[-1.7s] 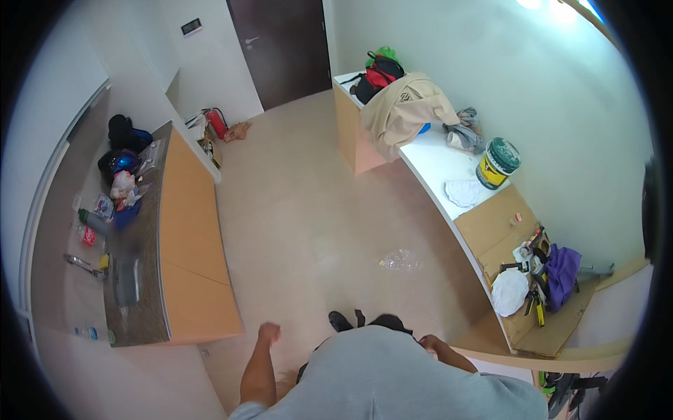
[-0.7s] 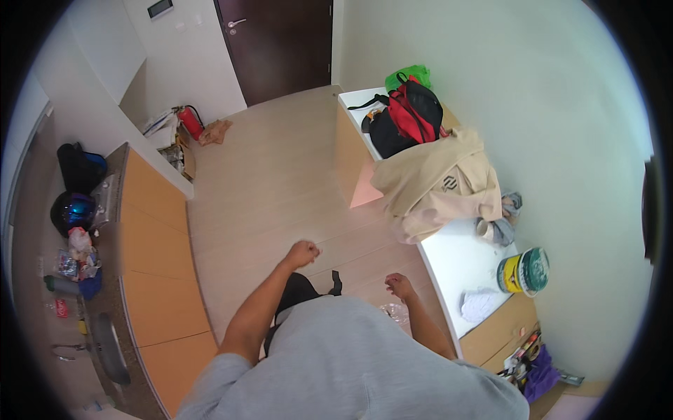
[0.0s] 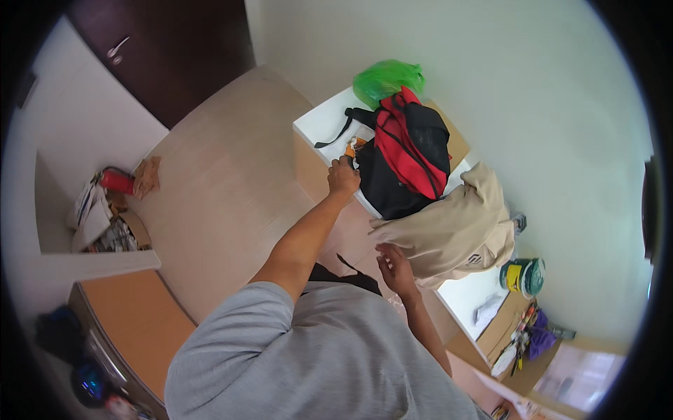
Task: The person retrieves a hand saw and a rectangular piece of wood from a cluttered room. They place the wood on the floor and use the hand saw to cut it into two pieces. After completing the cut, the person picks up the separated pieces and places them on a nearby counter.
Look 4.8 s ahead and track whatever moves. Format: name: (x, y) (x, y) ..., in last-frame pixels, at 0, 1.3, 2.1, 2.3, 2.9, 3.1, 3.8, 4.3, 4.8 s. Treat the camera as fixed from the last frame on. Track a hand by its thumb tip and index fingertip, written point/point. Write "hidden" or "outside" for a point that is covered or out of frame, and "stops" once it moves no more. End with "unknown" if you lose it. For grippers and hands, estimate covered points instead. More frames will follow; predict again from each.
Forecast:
hand saw with orange handle: (355, 149) (269, 178) (481, 369) (509, 387) (524, 318) (531, 320) outside outside outside
white paper saw sleeve: (361, 140) (375, 171) (474, 371) (483, 385) (487, 342) (492, 329) (508, 324) (508, 324) hidden
left hand: (356, 172)/(343, 159) (226, 212)/(237, 191) (461, 343)/(467, 348) (466, 328)/(476, 335) (468, 285)/(475, 281) (482, 289)/(488, 286) (474, 386)/(477, 384) (467, 417)/(469, 415) (455, 418)/(457, 413)
right hand: (381, 259)/(379, 249) (337, 221)/(338, 193) (474, 376)/(473, 370) (480, 392)/(478, 388) (482, 343)/(480, 341) (487, 332)/(488, 329) (371, 394)/(366, 394) (348, 405)/(347, 402) outside

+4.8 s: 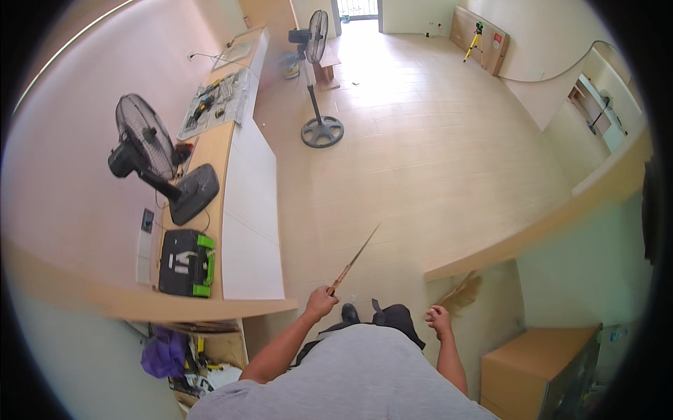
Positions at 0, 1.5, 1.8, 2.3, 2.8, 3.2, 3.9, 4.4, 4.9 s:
hand saw with orange handle: (352, 261) (360, 77) (367, 44) (332, 32) (313, 36) (302, 36) (293, 48) stops
left hand: (340, 298)/(332, 296) (361, 82)/(355, 89) (367, 51)/(364, 56) (338, 37)/(338, 42) (316, 39)/(316, 43) (303, 37)/(302, 39) (284, 48)/(282, 50) stops
right hand: (428, 312)/(427, 311) (439, 131)/(439, 134) (435, 106)/(435, 108) (404, 58)/(405, 60) (380, 64)/(382, 66) (353, 55)/(354, 58) (329, 72)/(339, 75) (329, 77)/(337, 80) (322, 69)/(325, 74)

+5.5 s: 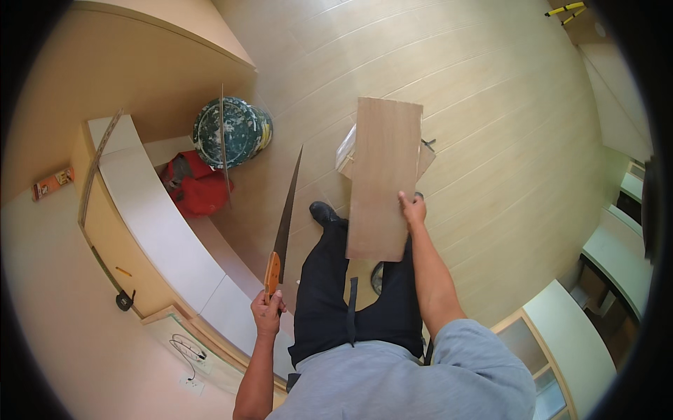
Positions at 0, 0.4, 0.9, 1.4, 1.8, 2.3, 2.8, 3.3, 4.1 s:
hand saw with orange handle: (283, 229) (298, 205) (323, 176) (329, 185) (357, 153) (352, 143) (348, 149) (343, 153) (325, 144)
rectangular plywood board: (384, 176) (370, 173) (368, 172) (362, 168) (367, 165) (369, 163) (363, 164) stops
left hand: (279, 291)/(279, 295) (286, 274)/(285, 276) (300, 245)/(295, 247) (318, 255)/(308, 255) (335, 218)/(326, 215) (330, 204)/(320, 202) (318, 209)/(309, 204) (310, 219)/(301, 211) (300, 200)/(293, 193)
right hand: (397, 193)/(408, 199) (383, 193)/(389, 202) (387, 178)/(401, 158) (375, 160)/(384, 114) (375, 159)/(384, 119) (381, 156)/(394, 106) (383, 159)/(401, 110) (389, 160)/(406, 111) (383, 159)/(402, 110)

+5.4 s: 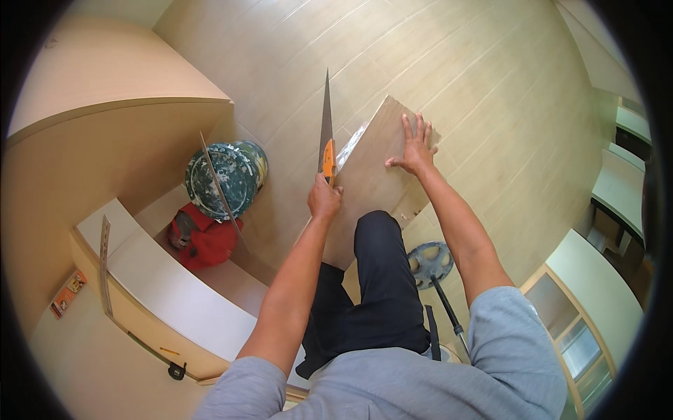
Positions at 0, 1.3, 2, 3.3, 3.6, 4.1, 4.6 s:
hand saw with orange handle: (327, 128) (341, 157) (375, 159) (372, 176) (388, 144) (376, 159) (394, 158)
left hand: (340, 188)/(324, 178) (337, 226)/(321, 223) (362, 224)/(344, 220) (353, 255)/(338, 236) (367, 224)/(354, 204) (354, 237)/(343, 219) (364, 237)/(374, 200)
right hand: (387, 168)/(403, 115) (396, 108)/(396, 109) stops

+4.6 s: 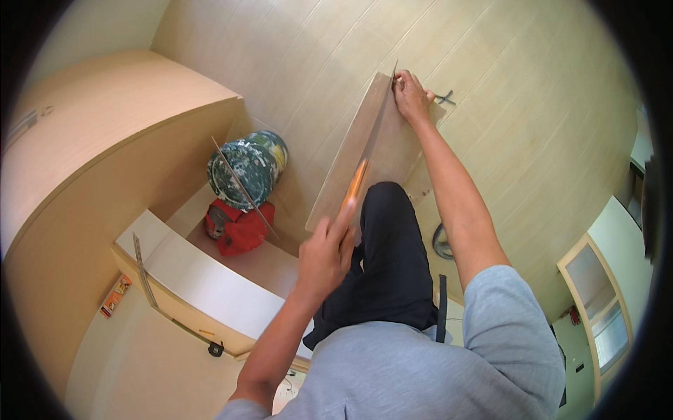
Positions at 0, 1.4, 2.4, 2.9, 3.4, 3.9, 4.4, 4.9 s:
hand saw with orange handle: (371, 142) (371, 141) (376, 133) (381, 120) (379, 122) (377, 127) (374, 134) (370, 143)
left hand: (349, 227)/(350, 191) (357, 225)/(360, 188) (357, 218)/(359, 179) (362, 203)/(366, 165) (361, 204)/(364, 164) (357, 212)/(359, 172) (361, 216)/(364, 177) (355, 223)/(360, 182)
right hand: (395, 83)/(395, 77) (399, 89)/(405, 80) (383, 159)/(408, 101) unknown

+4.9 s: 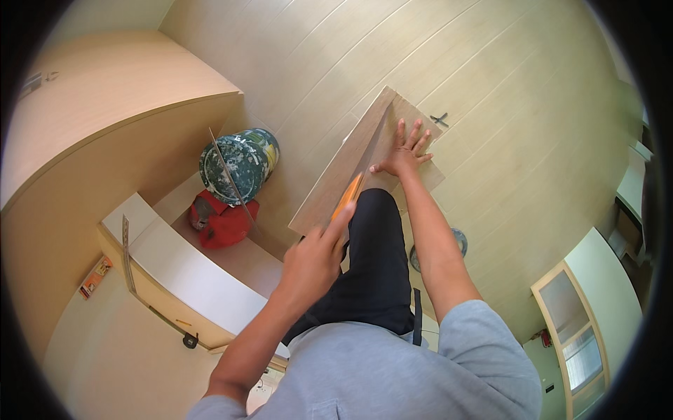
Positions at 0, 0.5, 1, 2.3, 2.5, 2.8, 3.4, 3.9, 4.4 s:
hand saw with orange handle: (367, 157) (367, 156) (363, 165) (376, 131) (377, 129) (369, 146) (366, 154) (369, 147) (369, 145)
left hand: (345, 230)/(354, 193) (345, 228)/(355, 190) (343, 238)/(354, 197) (354, 200)/(367, 162) (355, 207)/(372, 169) (343, 219)/(358, 180) (352, 235)/(357, 197) (345, 222)/(356, 187) (346, 223)/(354, 185)

